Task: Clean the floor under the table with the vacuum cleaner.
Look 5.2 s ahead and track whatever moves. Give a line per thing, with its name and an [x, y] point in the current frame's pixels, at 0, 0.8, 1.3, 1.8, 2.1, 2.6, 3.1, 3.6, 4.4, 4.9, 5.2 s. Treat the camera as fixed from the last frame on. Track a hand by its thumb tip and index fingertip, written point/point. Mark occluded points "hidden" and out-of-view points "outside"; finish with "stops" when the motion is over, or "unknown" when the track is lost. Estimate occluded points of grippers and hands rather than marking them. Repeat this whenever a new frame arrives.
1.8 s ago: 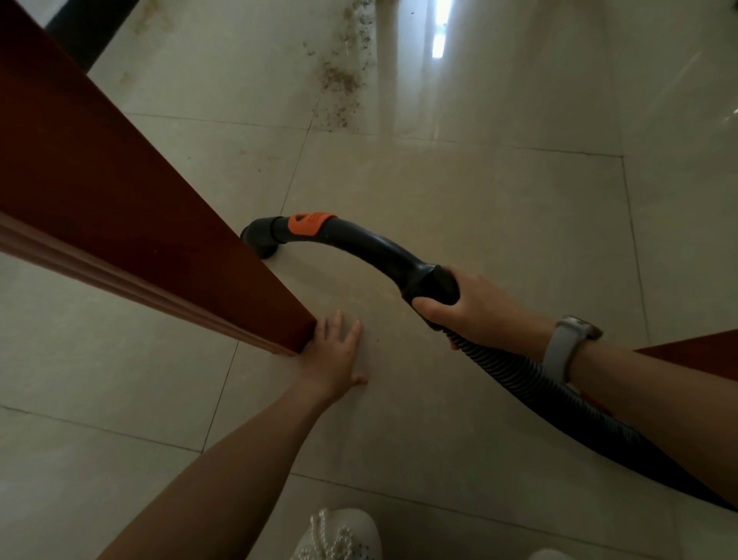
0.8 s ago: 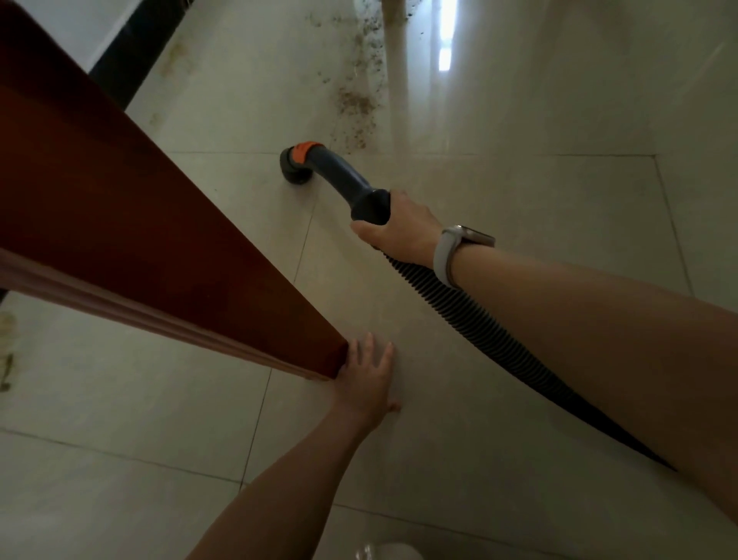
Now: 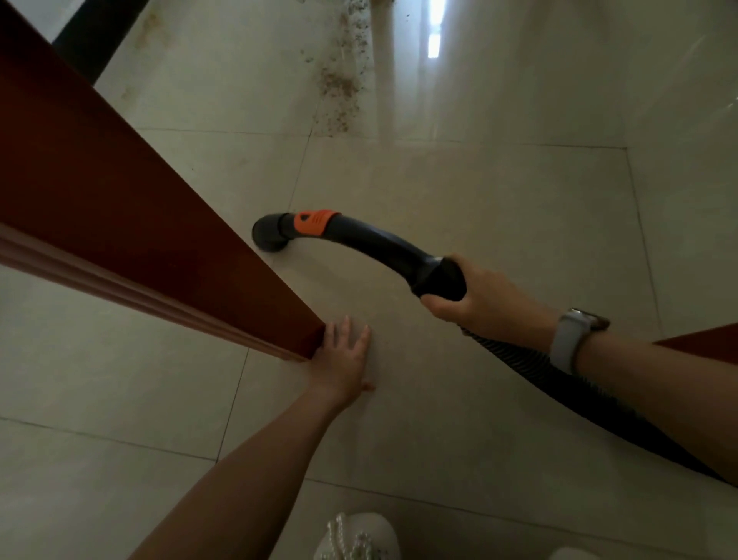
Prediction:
black vacuum hose with orange-trimmed handle and brush nozzle: [383, 248] [426, 163] [378, 155] [353, 147] [398, 126] [417, 103] [416, 114] [344, 141] [424, 236] [450, 347] [465, 319]
left hand: [373, 377]/[366, 316] [372, 376]/[364, 313] [373, 376]/[366, 312] [374, 375]/[366, 311] [372, 375]/[366, 311] [371, 377]/[367, 313] [371, 376]/[367, 312] [370, 377]/[369, 314] [387, 344]/[373, 295] [432, 281]/[425, 294] [449, 264]/[437, 273]
right hand: [419, 298]/[427, 273] [413, 202]/[445, 198] [372, 197]/[407, 187] [352, 191]/[385, 171] [392, 174]/[428, 161] [404, 135]/[409, 154] [396, 143]/[410, 162] [347, 178]/[381, 160] [427, 310]/[448, 280] [455, 398]/[463, 385] [456, 347]/[457, 353]

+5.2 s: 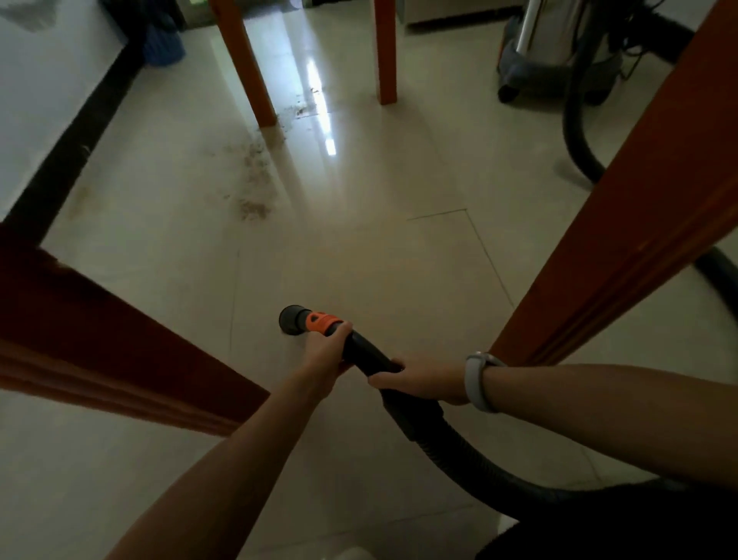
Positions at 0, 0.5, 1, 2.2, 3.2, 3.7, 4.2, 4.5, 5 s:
black vacuum hose with orange-trimmed handle and brush nozzle: [369, 358] [420, 336] [497, 428] hidden outside outside outside outside outside
left hand: [350, 324]/[344, 333] [409, 310]/[398, 309] [476, 394]/[452, 394] unknown
right hand: [363, 377]/[372, 383] [410, 352]/[425, 368] [504, 455]/[495, 452] unknown

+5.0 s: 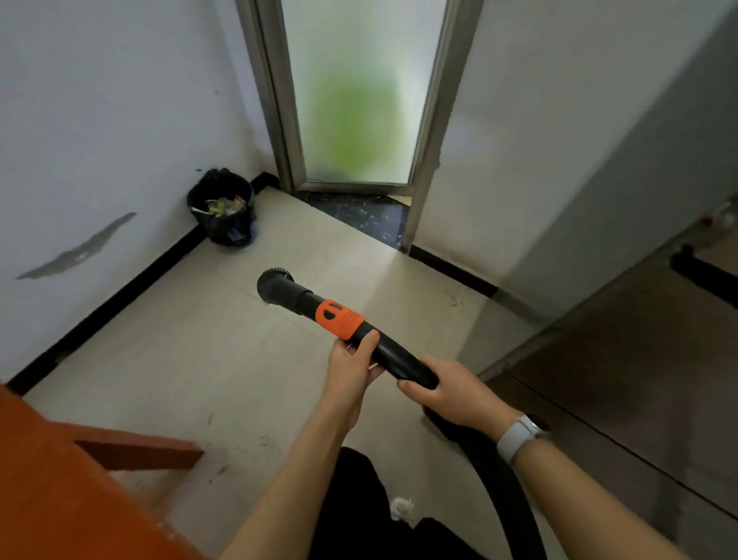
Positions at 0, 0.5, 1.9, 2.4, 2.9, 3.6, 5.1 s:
black vacuum hose with orange-trimmed handle and brush nozzle: [398, 360] [325, 228] [272, 222] [246, 330] [268, 395] [266, 460] [287, 454]
left hand: [375, 332]/[373, 329] [307, 207]/[309, 209] [279, 226]/[285, 233] [259, 330]/[262, 344] [317, 381]/[315, 385] [294, 431]/[283, 450] [379, 441]/[382, 453]
right hand: [395, 382]/[409, 382] [323, 238]/[333, 243] [275, 214]/[270, 215] [256, 314]/[262, 312] [279, 387]/[280, 379] [275, 447]/[278, 440] [294, 456]/[294, 451]

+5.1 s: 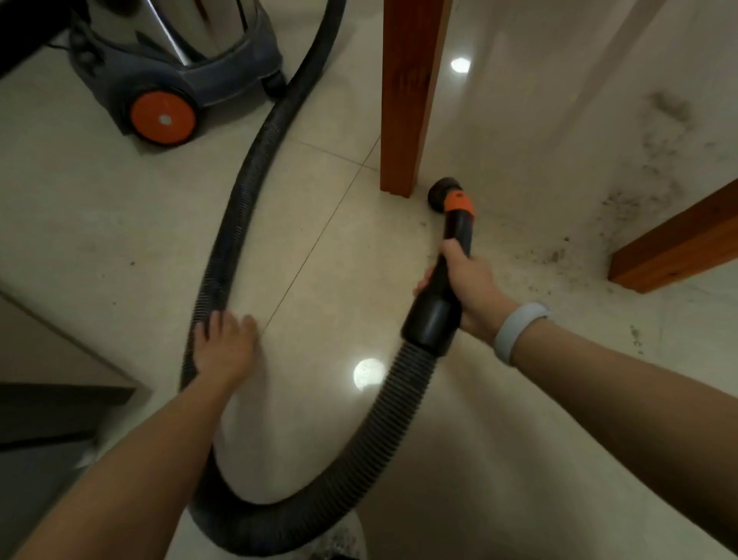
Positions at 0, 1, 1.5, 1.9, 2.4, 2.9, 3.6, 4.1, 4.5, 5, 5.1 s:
black vacuum hose with orange-trimmed handle and brush nozzle: [447, 266] [367, 312] [360, 331] [390, 344] [397, 395] [398, 395] [379, 387] [333, 328] [280, 328] [339, 360] [355, 385]
left hand: [246, 334]/[245, 314] [372, 329]/[372, 345] [367, 352]/[358, 371] [404, 347]/[396, 363] [410, 399]/[400, 400] [411, 401]/[403, 402] [393, 391]/[388, 405] [336, 338]/[336, 369] [287, 329]/[294, 363] [343, 369]/[336, 400] [360, 393]/[354, 420]
right hand: [431, 247]/[435, 257] [366, 256]/[366, 269] [366, 264]/[370, 275] [411, 263]/[418, 287] [402, 266]/[406, 264] [453, 244]/[452, 248] [394, 288]/[393, 306] [342, 246]/[337, 263] [271, 270]/[276, 290] [346, 295]/[342, 315] [373, 316]/[364, 337]

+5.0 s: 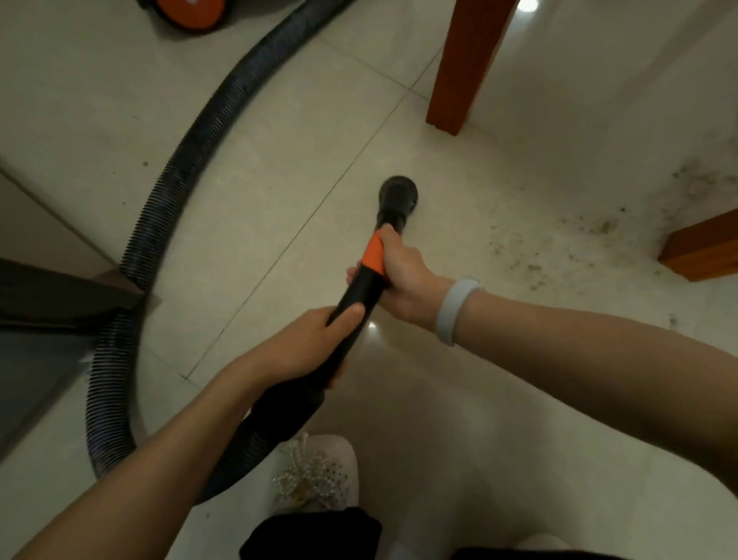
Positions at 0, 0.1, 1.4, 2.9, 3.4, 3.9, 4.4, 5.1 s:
black vacuum hose with orange-trimmed handle and brush nozzle: [360, 297] [374, 325] [442, 347] [458, 243] [449, 259] [451, 307] [509, 233] [490, 345]
left hand: [365, 305]/[353, 336] [380, 333]/[368, 359] [446, 356]/[427, 380] [473, 246]/[449, 280] [459, 263]/[436, 296] [463, 316]/[435, 346] [530, 234]/[493, 263] [505, 355]/[469, 378]
right hand: [376, 229]/[368, 251] [402, 256]/[389, 278] [491, 295]/[472, 303] [491, 181]/[468, 204] [483, 205]/[463, 222] [494, 255]/[470, 270] [547, 181]/[520, 202] [540, 301]/[508, 310]

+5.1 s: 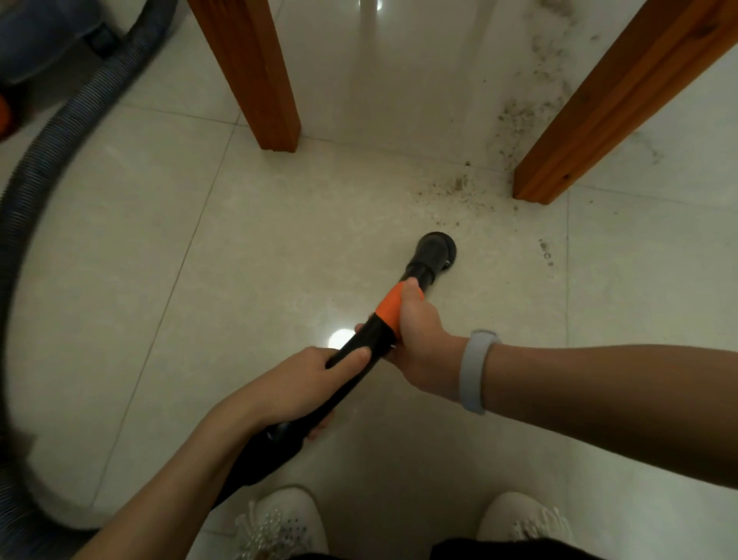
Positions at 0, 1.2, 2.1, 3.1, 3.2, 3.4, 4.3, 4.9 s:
black vacuum hose with orange-trimmed handle and brush nozzle: [369, 343] [387, 232] [418, 281] [415, 276] [416, 260] [427, 229] [448, 249] [458, 296]
left hand: [371, 350]/[355, 385] [399, 231]/[379, 273] [435, 282]/[411, 319] [431, 271]/[411, 312] [428, 255]/[409, 294] [435, 229]/[423, 274] [457, 250]/[433, 294] [463, 301]/[432, 335]
right hand: [402, 281]/[387, 298] [410, 174]/[392, 198] [448, 225]/[427, 247] [438, 220]/[432, 241] [436, 206]/[428, 226] [444, 172]/[436, 191] [474, 193]/[459, 213] [487, 248]/[486, 262]

